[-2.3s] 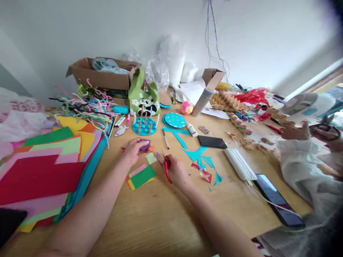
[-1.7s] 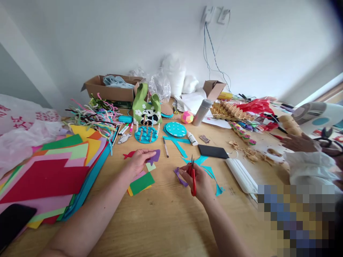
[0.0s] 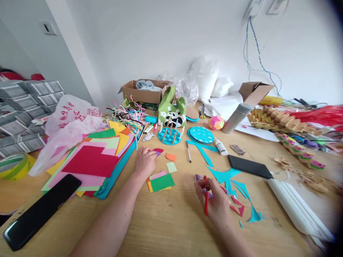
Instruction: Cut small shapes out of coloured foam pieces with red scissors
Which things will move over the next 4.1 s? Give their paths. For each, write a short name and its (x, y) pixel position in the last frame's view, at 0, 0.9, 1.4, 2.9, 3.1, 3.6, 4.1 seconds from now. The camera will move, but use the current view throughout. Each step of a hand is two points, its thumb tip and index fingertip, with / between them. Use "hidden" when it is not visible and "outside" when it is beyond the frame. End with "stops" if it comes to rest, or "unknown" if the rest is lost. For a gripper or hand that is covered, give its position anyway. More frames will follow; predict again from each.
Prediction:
red scissors: (206, 196) (205, 196) (206, 196) (187, 189) stops
green foam rectangle: (162, 182) (165, 181) (165, 180) (175, 161) stops
curved purple foam strip: (198, 178) (199, 180) (198, 182) (207, 188) stops
left hand: (153, 158)/(160, 156) (159, 187)/(162, 179) (166, 181)/(162, 182) (182, 166)/(179, 168) (182, 167)/(178, 171) stops
right hand: (197, 185)/(200, 190) (197, 184)/(200, 190) (193, 184)/(196, 190) (178, 178)/(180, 192) stops

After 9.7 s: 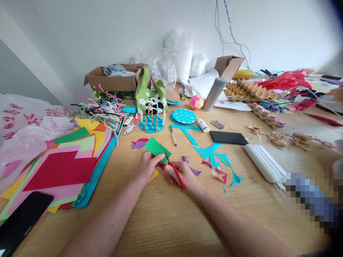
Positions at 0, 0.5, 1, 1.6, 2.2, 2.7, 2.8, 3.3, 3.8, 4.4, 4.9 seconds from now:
red scissors: (174, 170) (174, 169) (174, 168) (174, 169) (173, 168) (168, 163) (165, 161) stops
green foam rectangle: (158, 150) (158, 150) (158, 150) (159, 151) (158, 151) (153, 147) (150, 146) stops
left hand: (166, 155)/(164, 157) (166, 155)/(165, 158) (166, 155)/(164, 158) (166, 156)/(164, 158) (166, 155)/(163, 157) (160, 149)/(158, 151) (157, 147)/(155, 148) (155, 145)/(152, 147) (156, 147)/(153, 149) stops
right hand: (161, 166)/(170, 178) (161, 166)/(169, 177) (161, 167)/(170, 178) (162, 166)/(169, 179) (160, 167)/(169, 177) (154, 161)/(164, 173) (152, 159)/(161, 170) (150, 157)/(158, 169) (151, 157)/(159, 169) (153, 155)/(159, 169) (153, 155)/(160, 169)

